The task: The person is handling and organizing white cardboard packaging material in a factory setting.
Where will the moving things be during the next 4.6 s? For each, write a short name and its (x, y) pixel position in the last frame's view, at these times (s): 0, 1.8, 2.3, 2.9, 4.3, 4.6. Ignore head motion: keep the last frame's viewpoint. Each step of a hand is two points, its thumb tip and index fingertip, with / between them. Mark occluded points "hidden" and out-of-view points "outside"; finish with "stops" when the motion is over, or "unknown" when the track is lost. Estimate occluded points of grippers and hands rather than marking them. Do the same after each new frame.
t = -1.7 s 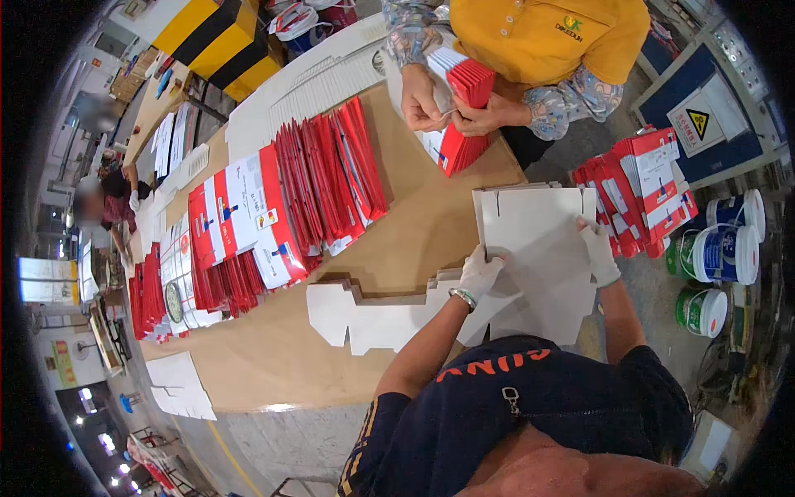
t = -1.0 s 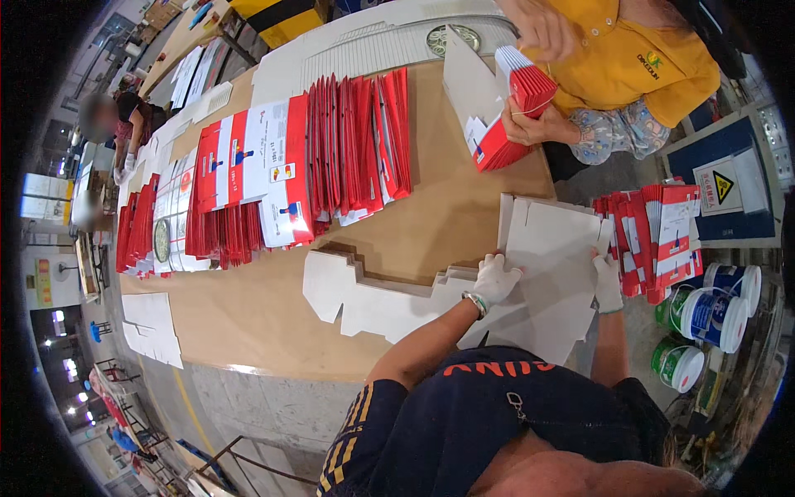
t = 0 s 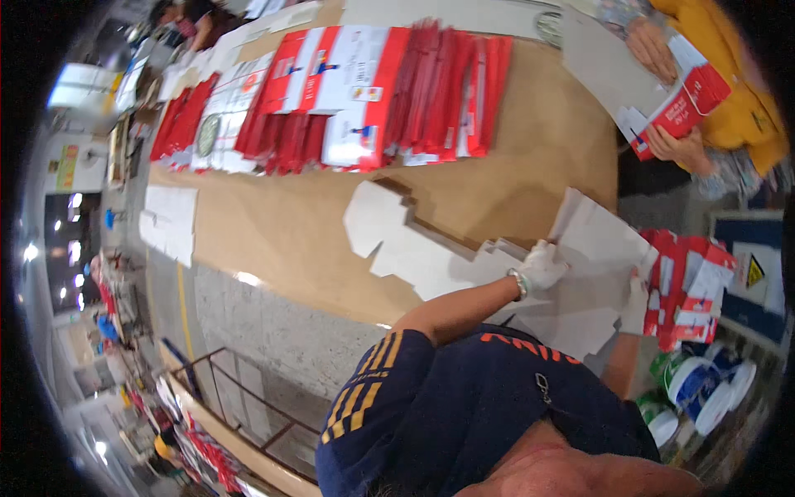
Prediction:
stack of white die-cut cardboard box blanks: (553, 288) (543, 306) (506, 326) (477, 348) (442, 330) (453, 323)
left hand: (567, 268)/(553, 257) (544, 301)/(543, 289) (459, 325)/(475, 275) (403, 323)/(404, 315) (388, 310)/(390, 300) (386, 306)/(385, 295)
right hand: (634, 273)/(631, 266) (648, 312)/(654, 300) (622, 381)/(628, 359) (611, 424)/(629, 396) (560, 374)/(569, 350) (569, 377)/(582, 362)

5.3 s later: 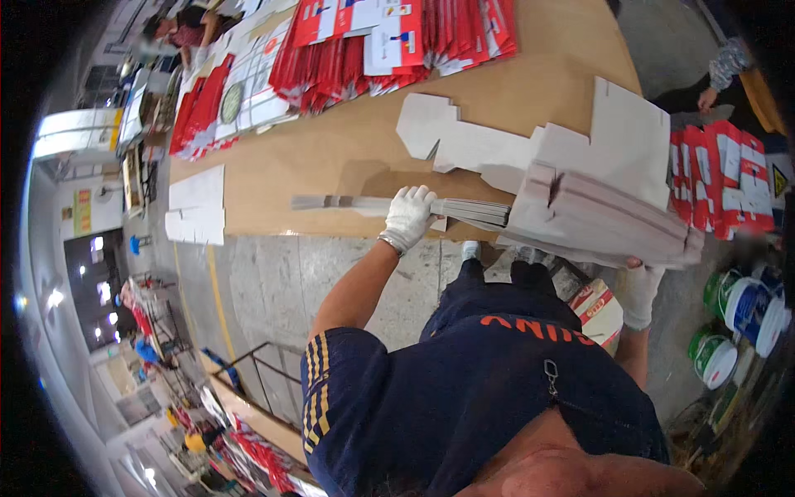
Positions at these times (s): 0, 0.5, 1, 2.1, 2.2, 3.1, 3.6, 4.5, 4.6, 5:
stack of white die-cut cardboard box blanks: (509, 217) (505, 210) (497, 224) (494, 216) (486, 216) (433, 270) (323, 298) (235, 281) (229, 278) (219, 253)
left hand: (437, 217)/(431, 198) (425, 211)/(418, 191) (411, 213)/(409, 199) (398, 205)/(400, 189) (397, 208)/(401, 193) (385, 318)/(387, 297) (311, 336)/(311, 339) (230, 309)/(232, 319) (220, 301)/(223, 308) (201, 266)/(203, 265)
right hand: (630, 255)/(637, 243) (630, 268)/(646, 241) (622, 280)/(627, 233) (654, 294)/(632, 231) (636, 288)/(622, 233) (513, 176)/(523, 174) (320, 203)/(341, 193) (229, 219)/(246, 213) (229, 218)/(245, 213) (240, 211)/(255, 212)

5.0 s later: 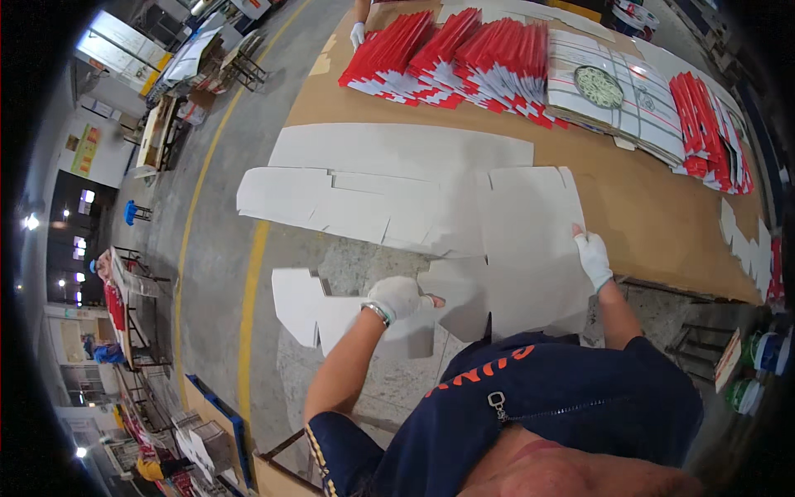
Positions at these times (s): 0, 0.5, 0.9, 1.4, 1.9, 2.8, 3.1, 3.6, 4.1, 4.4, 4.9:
stack of white die-cut cardboard box blanks: (484, 286) (436, 223) (440, 222) (401, 209) (360, 192) (334, 192) (336, 192) (371, 213) (415, 213) stops
left hand: (442, 304)/(411, 300) (404, 214)/(382, 216) (433, 216)/(427, 211) (475, 208)/(476, 201) (364, 208)/(363, 197) (315, 207)/(305, 198) (315, 207)/(304, 195) (307, 214)/(301, 201) (302, 217)/(299, 205) stops
right hand: (572, 230)/(575, 240) (564, 183)/(567, 207) (502, 175)/(501, 162) (330, 187)/(337, 173) (339, 179)/(347, 172) (338, 171)/(343, 173) (334, 173)/(346, 174) (323, 181)/(336, 178) (542, 190)/(561, 196) (549, 185)/(556, 196) (555, 193)/(562, 202)

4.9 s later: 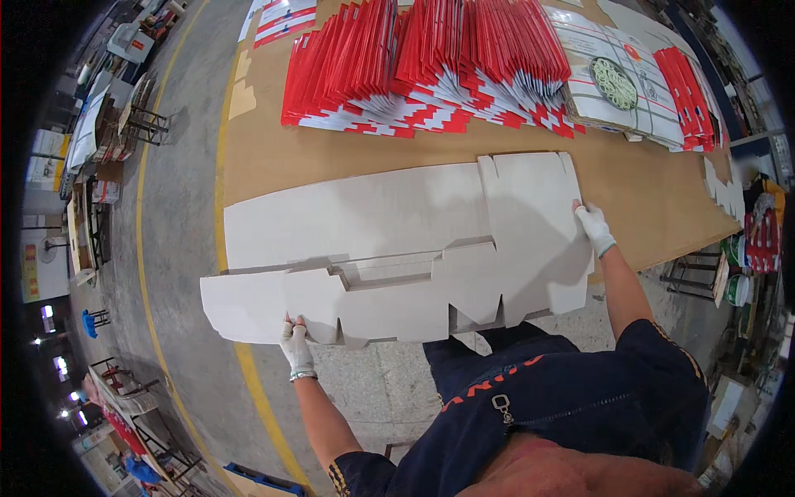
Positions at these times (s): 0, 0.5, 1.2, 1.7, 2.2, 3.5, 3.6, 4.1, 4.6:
stack of white die-cut cardboard box blanks: (453, 280) (458, 281) (459, 279) (458, 280) (457, 284) (353, 314) (354, 311) (364, 305) (368, 305)
left hand: (300, 319)/(300, 314) (300, 319)/(301, 316) (299, 326)/(295, 316) (299, 324)/(298, 316) (301, 323)/(298, 315) (329, 335)/(322, 329) (329, 338)/(323, 340) (349, 327)/(350, 331) (352, 325)/(351, 329)
right hand: (577, 203)/(579, 205) (587, 198)/(581, 201) (576, 199)/(580, 197) (577, 191)/(577, 192) (580, 191)/(579, 194) (328, 262)/(326, 258) (332, 262)/(331, 258) stops

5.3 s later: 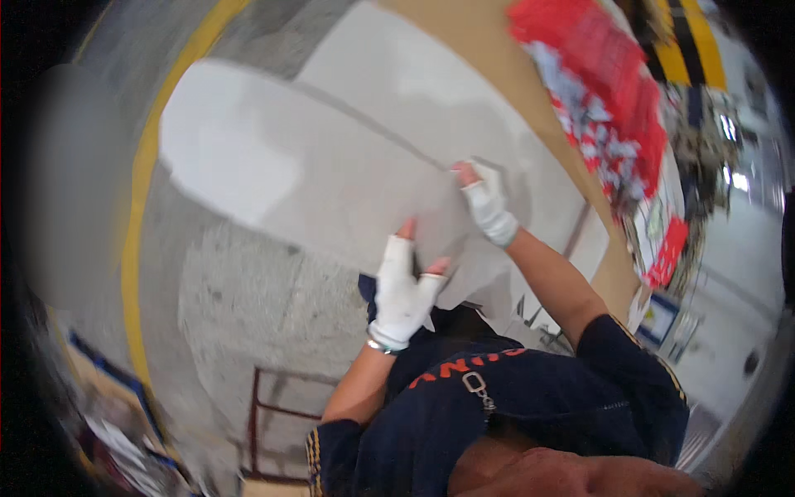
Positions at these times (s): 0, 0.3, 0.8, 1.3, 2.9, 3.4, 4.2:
stack of white die-cut cardboard box blanks: (478, 273) (506, 280) (524, 277) (558, 299) (562, 302) (523, 289) (566, 296)
left hand: (438, 260)/(415, 220) (417, 240)/(416, 221) (394, 224)/(390, 222) (550, 350)/(579, 330) (564, 369)/(562, 319) (463, 280)/(457, 268) (574, 346)/(595, 325)
right hand: (461, 170)/(453, 176) (450, 171)/(446, 167) (535, 297)/(552, 270) (528, 296)/(538, 276) (538, 297)/(546, 277) (536, 298)/(547, 275) (530, 293)/(539, 272)

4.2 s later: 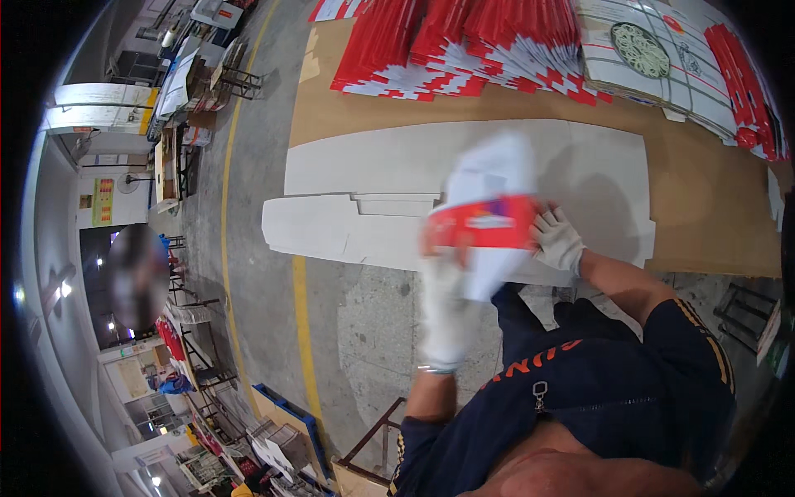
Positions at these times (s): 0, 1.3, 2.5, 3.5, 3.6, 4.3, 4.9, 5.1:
stack of white die-cut cardboard box blanks: (528, 224) (561, 219) (579, 232) (590, 243) (591, 242) (479, 220) (465, 217) (466, 220)
left hand: (483, 274)/(468, 229) (537, 287)/(541, 248) (558, 288)/(573, 255) (563, 304)/(578, 275) (563, 304)/(579, 274) (343, 262)/(359, 236) (336, 246)/(347, 231) (335, 230)/(347, 221)
right hand: (539, 248)/(529, 218) (542, 253)/(536, 223) (537, 262)/(525, 223) (540, 252)/(529, 216) (540, 252)/(530, 216) (548, 224)/(540, 186) (519, 161)/(511, 128) (518, 216)/(500, 179)

